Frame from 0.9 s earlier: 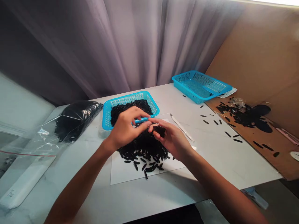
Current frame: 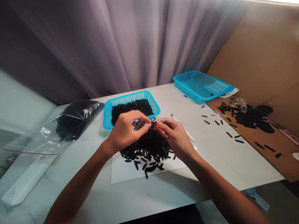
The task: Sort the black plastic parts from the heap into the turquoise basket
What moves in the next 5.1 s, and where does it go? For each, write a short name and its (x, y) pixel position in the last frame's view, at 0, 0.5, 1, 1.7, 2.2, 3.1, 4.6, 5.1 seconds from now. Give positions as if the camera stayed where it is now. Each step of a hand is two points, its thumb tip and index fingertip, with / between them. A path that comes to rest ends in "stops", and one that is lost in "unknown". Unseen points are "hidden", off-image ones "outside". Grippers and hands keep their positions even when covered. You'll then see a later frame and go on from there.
left hand: (149, 125)/(151, 124) (151, 124)/(151, 124) (150, 125)/(152, 124) (152, 133)/(156, 129) (151, 125)/(150, 126) (148, 119)/(147, 119) (149, 126)/(149, 128) (150, 125)/(151, 124)
right hand: (156, 121)/(154, 126) (157, 120)/(156, 126) (157, 121)/(156, 126) (156, 128)/(150, 121) (154, 124)/(151, 123) (158, 121)/(158, 120) (155, 124)/(154, 124) (156, 122)/(156, 123)

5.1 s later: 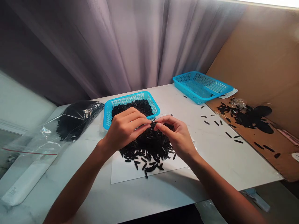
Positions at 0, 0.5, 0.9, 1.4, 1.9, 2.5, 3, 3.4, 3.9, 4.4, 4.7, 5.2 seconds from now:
small bunch of black plastic parts: hidden hidden hidden (163, 129) (157, 134) (158, 132) hidden hidden hidden hidden hidden hidden
small black plastic part: (153, 124) (154, 124) (154, 124) (126, 111) hidden hidden hidden hidden hidden hidden hidden hidden
small black plastic part: hidden hidden hidden hidden hidden (142, 127) (151, 124) (153, 124) (155, 123) (155, 125) stops
left hand: (149, 125)/(151, 124) (149, 124)/(150, 123) (149, 125)/(150, 123) (133, 109)/(133, 104) (151, 131)/(159, 128) (150, 128)/(151, 125) (150, 128)/(151, 123) (149, 125)/(150, 122) (152, 126)/(149, 124) (153, 128)/(151, 126) (154, 129)/(150, 128) (154, 131)/(150, 130)
right hand: (156, 123)/(155, 123) (157, 122)/(156, 126) (158, 123)/(155, 123) (161, 118)/(155, 118) (157, 122)/(157, 123) (156, 120)/(151, 122) (154, 124)/(154, 129) (156, 122)/(156, 127) (159, 120)/(158, 125) (159, 122)/(159, 129) stops

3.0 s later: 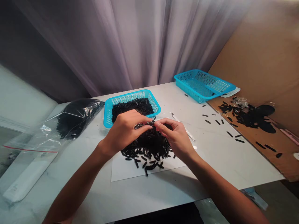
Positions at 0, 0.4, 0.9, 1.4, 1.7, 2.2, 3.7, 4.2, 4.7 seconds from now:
left hand: (151, 126)/(152, 122) (150, 123)/(151, 121) (152, 125)/(150, 122) (154, 127)/(152, 125) (155, 128)/(151, 127) (155, 130)/(151, 128) (155, 128)/(156, 121) (156, 128)/(154, 124) (148, 120)/(150, 113)
right hand: (155, 123)/(155, 128) (157, 121)/(157, 126) (160, 119)/(158, 123) (160, 121)/(160, 128) (160, 122)/(159, 128) (160, 122)/(160, 130) (160, 123)/(159, 130) (158, 125)/(159, 128) (166, 114)/(155, 117)

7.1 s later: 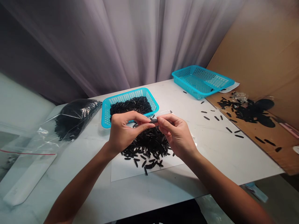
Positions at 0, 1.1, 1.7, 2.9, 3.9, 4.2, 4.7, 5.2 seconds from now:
left hand: (154, 125)/(149, 122) (151, 126)/(147, 125) (152, 127)/(147, 125) (151, 126)/(148, 127) (130, 161)/(122, 131) (143, 159)/(133, 126) (145, 131)/(144, 124) (145, 129)/(144, 121)
right hand: (158, 118)/(158, 121) (158, 117)/(157, 121) (157, 118)/(157, 123) (156, 119)/(154, 125) (161, 148)/(159, 123) (154, 130)/(152, 118) (149, 131)/(146, 124) (142, 125)/(140, 119)

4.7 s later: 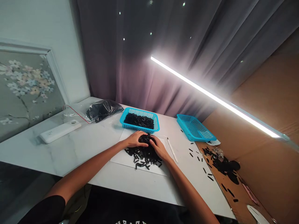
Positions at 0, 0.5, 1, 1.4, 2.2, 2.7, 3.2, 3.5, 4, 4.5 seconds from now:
heap of black plastic parts: (145, 152) (144, 151) (146, 151) (146, 151) (139, 146) (142, 149) stops
large handful of black plastic parts: hidden hidden hidden hidden hidden (148, 142) (150, 135) (148, 135) (150, 135) (150, 135)
left hand: (146, 140)/(147, 135) (147, 138)/(148, 134) (137, 153)/(142, 134) (141, 166)/(147, 137) (134, 130)/(136, 127) (138, 139)/(140, 134) (139, 139)/(141, 130) (142, 133)/(143, 131) (145, 127)/(145, 124) (147, 125)/(148, 122)
right hand: (150, 140)/(148, 136) (147, 135)/(146, 131) (156, 153)/(154, 138) (145, 165)/(147, 137) (138, 156)/(138, 138) (146, 145)/(144, 139) (147, 132)/(147, 132) (145, 131)/(145, 132) (147, 132)/(146, 132) (147, 132)/(146, 132)

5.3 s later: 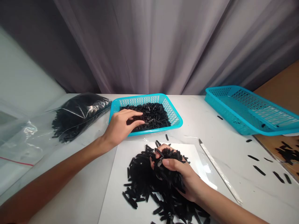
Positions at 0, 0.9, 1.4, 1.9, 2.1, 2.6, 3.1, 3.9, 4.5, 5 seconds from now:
large handful of black plastic parts: (169, 167) (170, 168) (170, 168) (170, 167) (171, 167) (172, 169) (170, 170) (169, 169) (169, 170) (160, 175)
small black plastic part: hidden (157, 146) (158, 148) (158, 148) (157, 138) hidden hidden hidden hidden hidden
left hand: (145, 122)/(145, 117) (156, 147)/(159, 146) (159, 151)/(158, 148) (160, 152)/(159, 149) (155, 138)/(153, 138) (255, 153)/(253, 148) (165, 154)/(169, 154) (163, 151)/(163, 151) (162, 154)/(164, 154) (161, 155)/(165, 155)
right hand: (162, 160)/(159, 158) (162, 162)/(159, 159) (162, 161)/(158, 159) (162, 161)/(158, 158) (162, 161)/(158, 157) (163, 162)/(159, 156) (161, 162)/(158, 156) (161, 162)/(158, 158) (161, 162)/(158, 158) (149, 181)/(146, 166)

